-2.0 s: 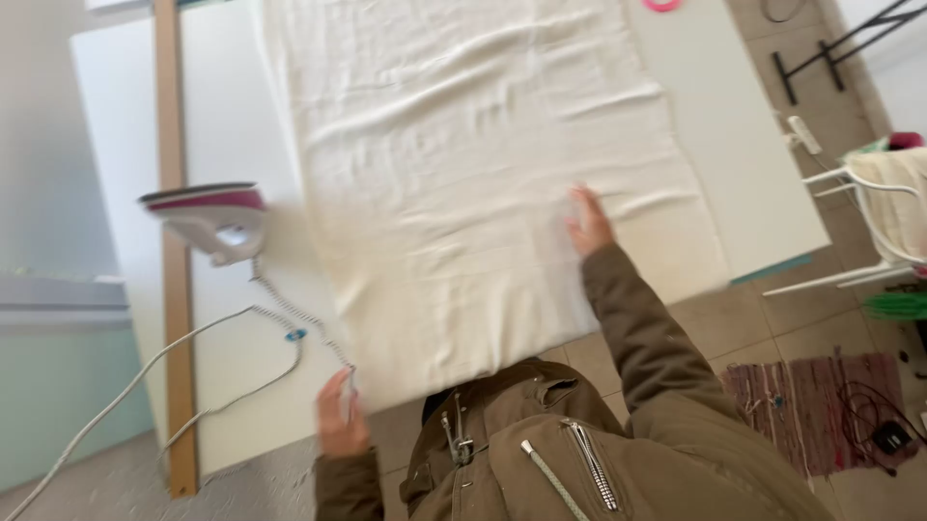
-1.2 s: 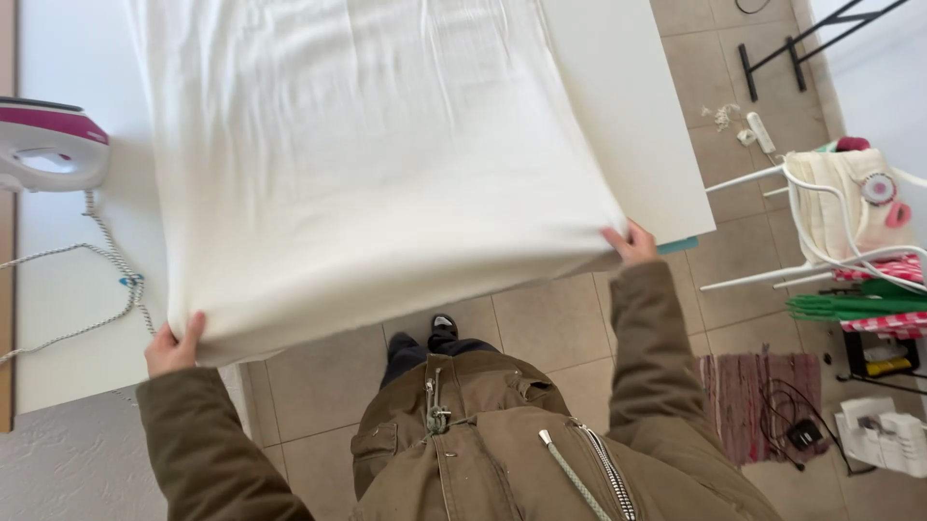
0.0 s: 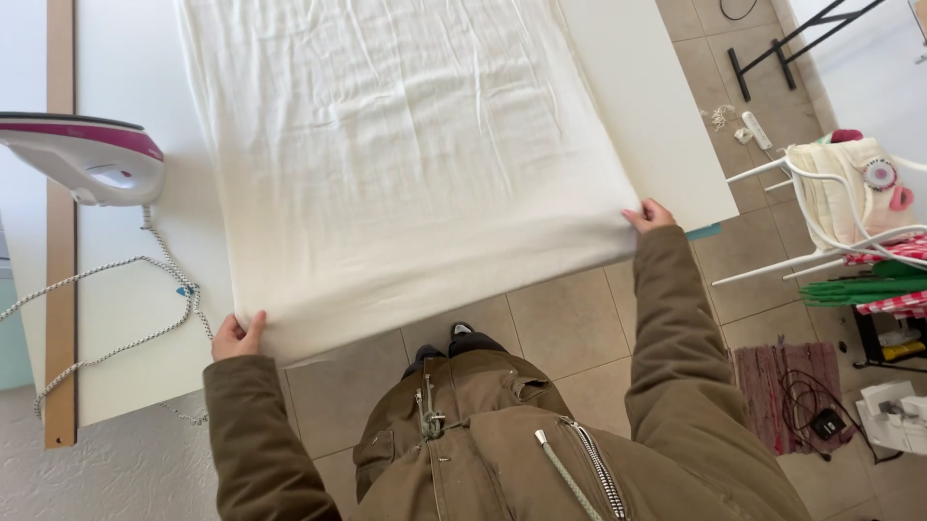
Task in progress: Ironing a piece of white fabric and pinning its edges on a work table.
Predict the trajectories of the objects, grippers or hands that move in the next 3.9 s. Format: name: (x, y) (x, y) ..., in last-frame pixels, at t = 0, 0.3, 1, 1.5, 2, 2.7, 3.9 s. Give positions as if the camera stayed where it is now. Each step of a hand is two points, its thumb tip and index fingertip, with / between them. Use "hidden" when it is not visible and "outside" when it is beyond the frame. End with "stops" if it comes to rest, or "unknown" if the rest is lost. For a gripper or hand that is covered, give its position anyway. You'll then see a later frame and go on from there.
white fabric: (406, 145) (419, 145) (409, 131) (387, 126) (371, 115) (371, 100) (405, 81)
left hand: (262, 310)/(254, 314) (276, 360)/(268, 353) (241, 193)/(213, 195) (208, 148)/(188, 149) (188, 143)/(180, 144) (202, 121)/(184, 120) outside
right hand: (621, 211)/(631, 206) (638, 262)/(645, 259) (581, 122)/(595, 117) (556, 75)/(569, 66) (549, 59)/(566, 54) (543, 41)/(546, 32) outside

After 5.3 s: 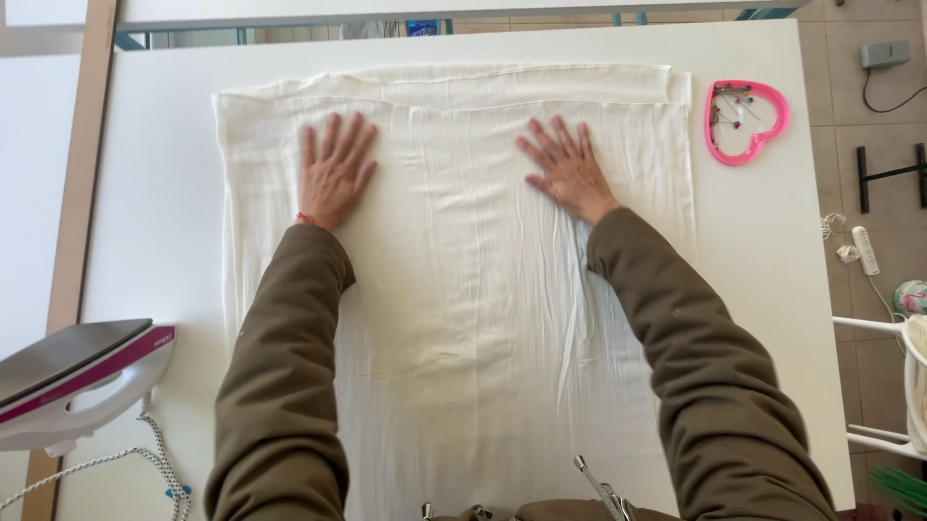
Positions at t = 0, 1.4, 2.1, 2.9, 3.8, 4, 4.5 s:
white and magenta iron: (80, 384) (80, 384) (80, 384) (80, 384) (80, 384) (80, 384) (167, 486)
braided iron power cord: (159, 466) (159, 466) (159, 466) (159, 466) (159, 466) (159, 466) (236, 517)
left hand: (376, 161)/(371, 121) (434, 301)/(435, 253) (280, 227)/(264, 187) (304, 374)/(276, 345) (330, 489)/(307, 455) outside/(260, 510) (283, 496)/(240, 479)
right hand: (523, 179)/(519, 133) (535, 327)/(513, 282) (609, 203)/(606, 159) (640, 337)/(658, 301) (247, 427)/(238, 389) (170, 390)/(164, 353) (238, 503)/(226, 446)

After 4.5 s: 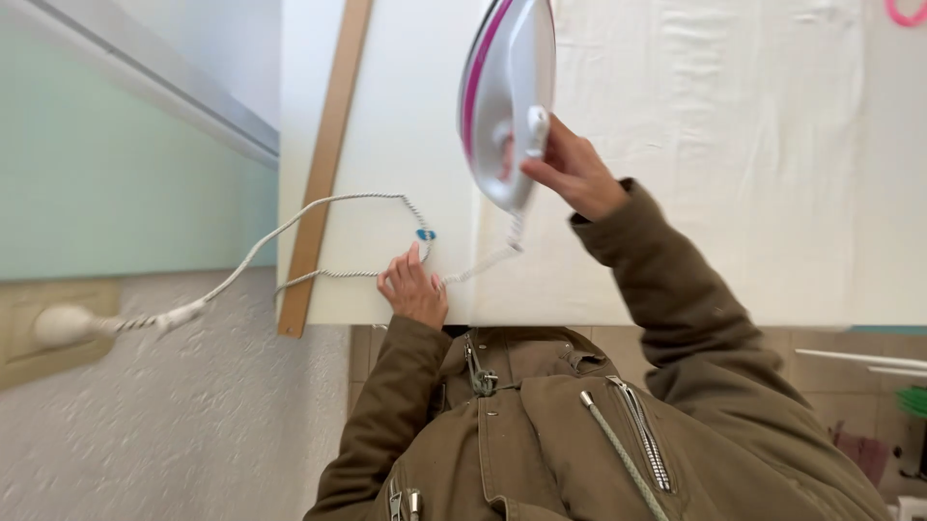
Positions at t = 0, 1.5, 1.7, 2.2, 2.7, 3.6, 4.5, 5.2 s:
white and magenta iron: (507, 101) (534, 126) (556, 174) (603, 171) (614, 163) (641, 176) (748, 140) (802, 180)
braided iron power cord: (413, 275) (428, 250) (428, 250) (428, 250) (428, 250) (428, 250) (616, 321) (270, 492)
left hand: (438, 281)/(417, 247) (527, 265)/(516, 239) (509, 254)/(502, 232) (519, 153)/(516, 121) (522, 153)/(520, 122) (573, 184)/(569, 149) (610, 332)/(614, 313) (183, 474)/(214, 437)
right hand: (521, 163)/(507, 126) (525, 129)/(531, 126) (547, 186)/(552, 177) (592, 175)/(592, 172) (603, 164)/(609, 163) (629, 175)/(638, 181) (797, 138)/(769, 152) unknown

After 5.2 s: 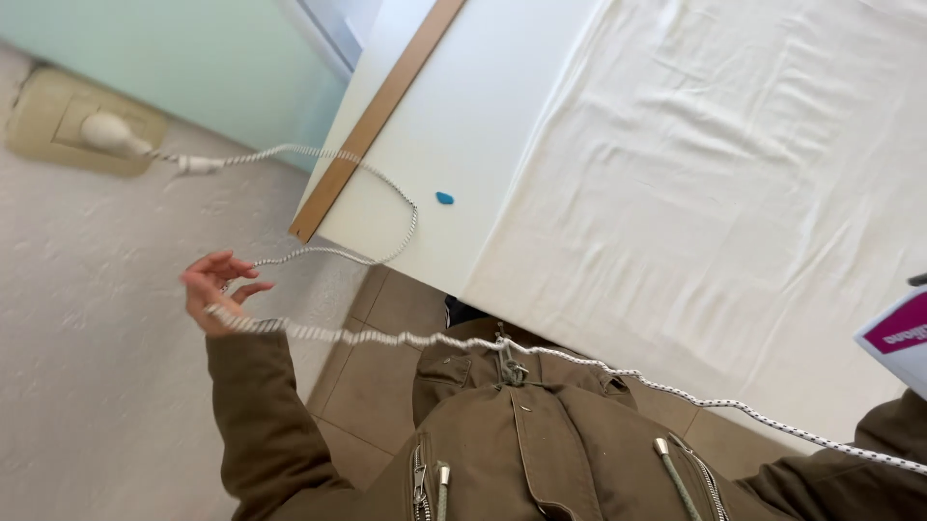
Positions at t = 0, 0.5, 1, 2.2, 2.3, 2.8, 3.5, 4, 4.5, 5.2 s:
white and magenta iron: (872, 294) (898, 344) (752, 273) (772, 257) (746, 257) (772, 228) (773, 233) (782, 241) (794, 247) (837, 250)
braided iron power cord: (253, 324) (458, 273) (488, 106) stops
left hand: (197, 268)/(233, 256) (559, 217)/(581, 208) (679, 217)/(708, 189) (729, 201)/(756, 171) (733, 198)/(760, 170) (736, 196)/(760, 164) (737, 193)/(760, 161) (735, 195)/(758, 163) (761, 208)/(782, 175) (766, 208)/(794, 179)

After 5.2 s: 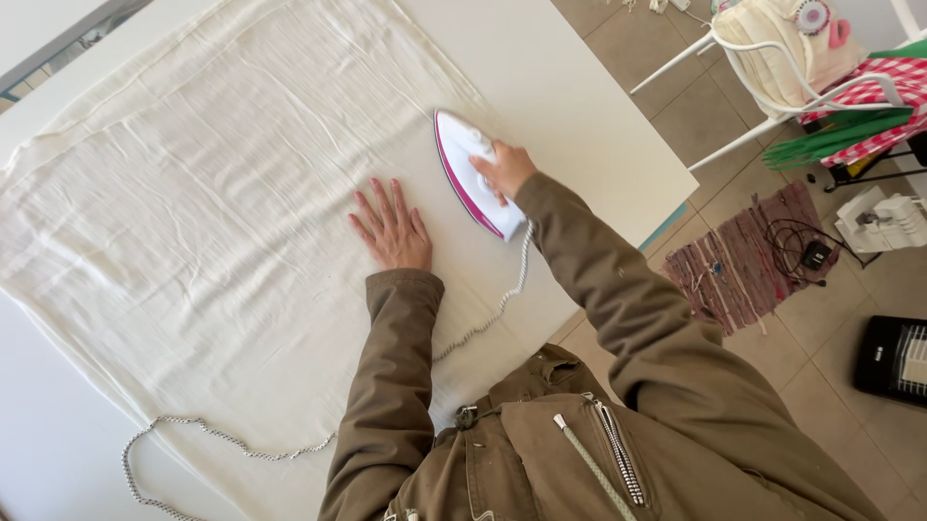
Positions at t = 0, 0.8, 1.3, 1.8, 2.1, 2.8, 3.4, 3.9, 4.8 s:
white and magenta iron: (475, 174) (533, 130) (477, 187) (485, 183) (489, 181) (530, 153) (305, 325) (193, 285) (213, 327)
left hand: (413, 210)/(393, 178) (416, 206)/(396, 174) (432, 181)/(415, 147) (435, 178)/(425, 143) (435, 178)/(424, 143) (427, 190)/(410, 154) (234, 328)/(183, 321) (209, 362)/(154, 362) (204, 367)/(136, 378)
right hand: (472, 166)/(483, 171) (529, 114)/(538, 124) (473, 180)/(487, 174) (476, 168)/(489, 171) (480, 165)/(491, 168) (523, 145)/(534, 150) (297, 337)/(299, 306) (178, 301)/(200, 280) (197, 344)/(214, 314)

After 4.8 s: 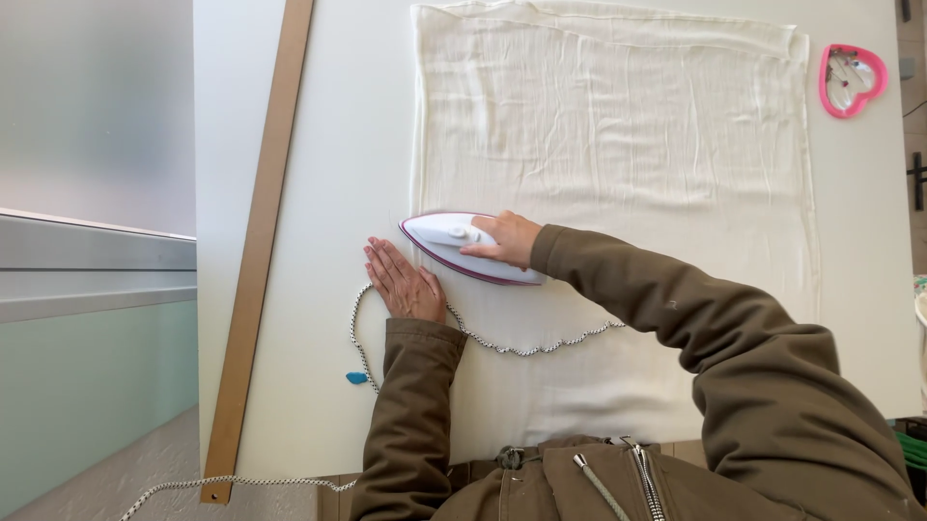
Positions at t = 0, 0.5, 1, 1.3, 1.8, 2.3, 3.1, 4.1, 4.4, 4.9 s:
white and magenta iron: (468, 246) (440, 222) (465, 196) (509, 239) (504, 195) (527, 201) (571, 211) (571, 197) (576, 200) (598, 187)
left hand: (419, 270)/(380, 242) (418, 270)/(381, 241) (417, 263)/(382, 230) (449, 193)/(442, 159) (457, 188)/(443, 156) (456, 188)/(444, 156) (476, 181)/(456, 150) (526, 201)/(514, 167) stops
right hand: (458, 251)/(467, 237) (427, 216)/(435, 200) (451, 189)/(465, 183) (498, 229)/(513, 225) (501, 188)/(513, 189) (520, 177)/(531, 186) (573, 198)/(578, 199) (574, 177)/(581, 189) (579, 172)/(587, 183) (602, 170)/(609, 182)

